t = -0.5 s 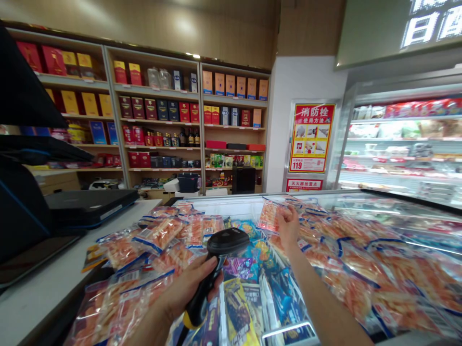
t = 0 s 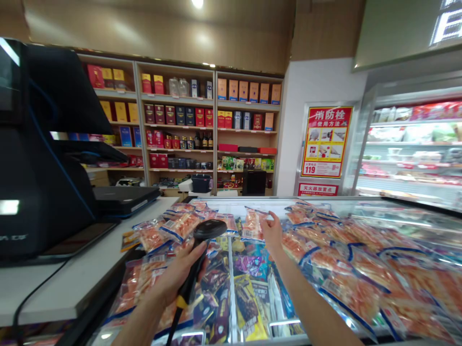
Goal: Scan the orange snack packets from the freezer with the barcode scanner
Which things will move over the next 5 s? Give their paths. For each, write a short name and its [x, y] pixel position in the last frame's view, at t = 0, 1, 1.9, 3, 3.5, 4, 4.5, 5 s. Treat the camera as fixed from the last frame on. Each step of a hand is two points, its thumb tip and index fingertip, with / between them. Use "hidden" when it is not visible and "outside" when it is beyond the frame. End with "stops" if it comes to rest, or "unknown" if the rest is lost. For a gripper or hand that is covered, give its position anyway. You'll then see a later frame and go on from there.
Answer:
black and yellow barcode scanner: [199, 252] [206, 264] [212, 264] [224, 258] [223, 259] [165, 260] [161, 261] [211, 257]
orange snack packet: [253, 225] [235, 249] stops
orange snack packet: hidden [299, 245] [268, 252] hidden hidden [229, 218] [220, 223] [223, 220]
left hand: [208, 242]/[208, 252] [215, 251]/[213, 266] [219, 251]/[220, 264] [231, 242]/[230, 259] [231, 242]/[230, 258] [178, 243]/[175, 257] [175, 243]/[173, 258] [221, 244]/[219, 257]
right hand: [262, 219]/[268, 211] [265, 232]/[270, 223] [263, 245]/[259, 239] unknown

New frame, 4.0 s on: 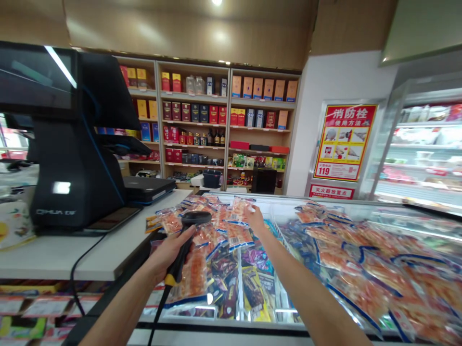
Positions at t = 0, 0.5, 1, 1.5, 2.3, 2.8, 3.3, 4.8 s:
black and yellow barcode scanner: [186, 240] [183, 240] [225, 242] [238, 243] [231, 246] [240, 248] [227, 229] [250, 241]
orange snack packet: hidden hidden hidden [323, 218] [274, 228] [290, 215] [271, 218] hidden
left hand: [197, 226]/[194, 239] [195, 227]/[192, 240] [235, 231]/[232, 243] [247, 232]/[244, 243] [240, 233]/[237, 247] [248, 236]/[245, 251] [236, 217]/[232, 229] [259, 231]/[255, 241]
right hand: [241, 209]/[248, 203] [227, 216]/[230, 208] [268, 215]/[273, 207] [299, 225]/[291, 223] [267, 230]/[273, 230] [284, 217]/[286, 218] [272, 219]/[275, 216] [291, 245]/[291, 238]

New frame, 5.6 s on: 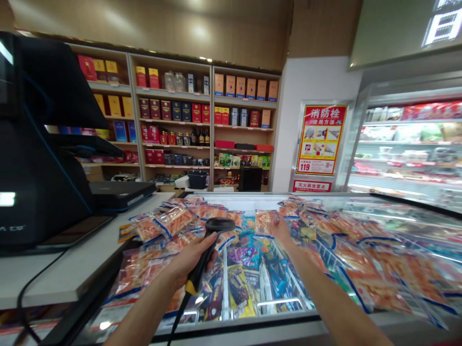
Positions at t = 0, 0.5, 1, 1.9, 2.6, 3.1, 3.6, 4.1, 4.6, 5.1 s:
black and yellow barcode scanner: [209, 246] [215, 248] [188, 234] [188, 235] [231, 246] [219, 245] [218, 248] [203, 246] [139, 254] [158, 249]
orange snack packet: [266, 223] [265, 211] [244, 207] [223, 216] hidden hidden hidden hidden hidden hidden
orange snack packet: hidden hidden hidden hidden [295, 250] [268, 238] [268, 218] [253, 215] [203, 224] [198, 230]
left hand: [218, 233]/[215, 245] [222, 234]/[221, 248] [198, 220]/[195, 232] [198, 222]/[195, 234] [240, 232]/[237, 245] [227, 231]/[224, 244] [226, 235]/[224, 248] [213, 232]/[209, 246] [153, 235]/[152, 250] [173, 232]/[169, 246]
right hand: [269, 222]/[275, 212] [271, 213]/[277, 203] [254, 206]/[257, 199] unknown

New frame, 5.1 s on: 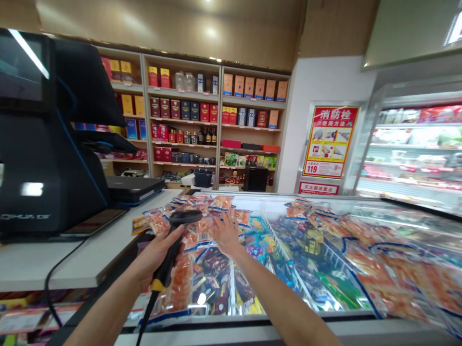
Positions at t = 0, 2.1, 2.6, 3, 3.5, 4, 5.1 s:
black and yellow barcode scanner: [175, 241] [232, 235] [235, 233] [237, 235] [240, 236] [219, 228] [244, 230]
orange snack packet: hidden [278, 232] [285, 230] [287, 221] [282, 212] hidden hidden
left hand: [189, 227]/[184, 240] [238, 222]/[236, 234] [242, 219]/[241, 231] [244, 223]/[242, 235] [247, 224]/[246, 237] [229, 215]/[225, 227] [253, 217]/[251, 228]
right hand: [215, 227]/[216, 217] [284, 233]/[274, 229] [283, 231]/[293, 218] [287, 222]/[296, 212] [283, 213]/[294, 204] unknown

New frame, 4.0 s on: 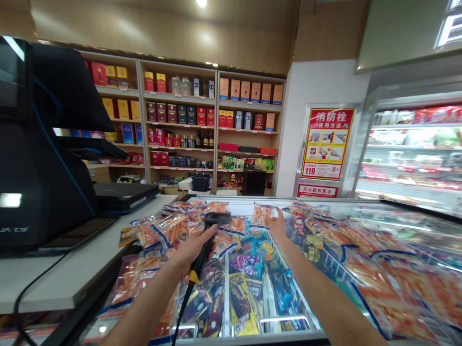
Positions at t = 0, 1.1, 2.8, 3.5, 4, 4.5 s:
black and yellow barcode scanner: [208, 240] [235, 242] [234, 246] [221, 240] [151, 242] [143, 249]
orange snack packet: hidden [306, 214] [275, 227] [266, 224] [219, 204] hidden
left hand: [219, 226]/[215, 239] [245, 228]/[243, 240] [243, 232]/[241, 245] [230, 224]/[228, 237] [162, 225]/[164, 238] [155, 230]/[157, 243]

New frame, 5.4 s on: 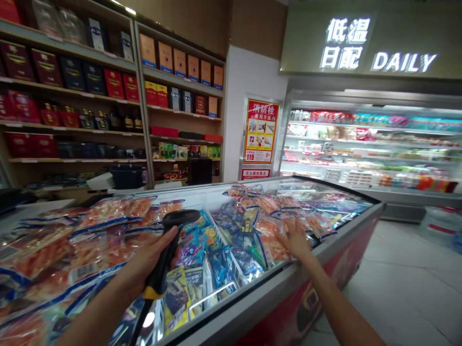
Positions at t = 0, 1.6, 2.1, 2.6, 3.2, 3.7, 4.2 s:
black and yellow barcode scanner: [168, 246] [121, 300] [97, 298] [57, 280] [106, 269] [146, 255] [150, 251]
orange snack packet: [274, 240] hidden hidden [124, 266] [130, 286] hidden hidden
left hand: [180, 229]/[180, 242] [136, 272]/[132, 292] [115, 270]/[114, 289] [78, 249]/[81, 266] [124, 245]/[126, 259] [158, 235]/[160, 246] [162, 232]/[163, 246]

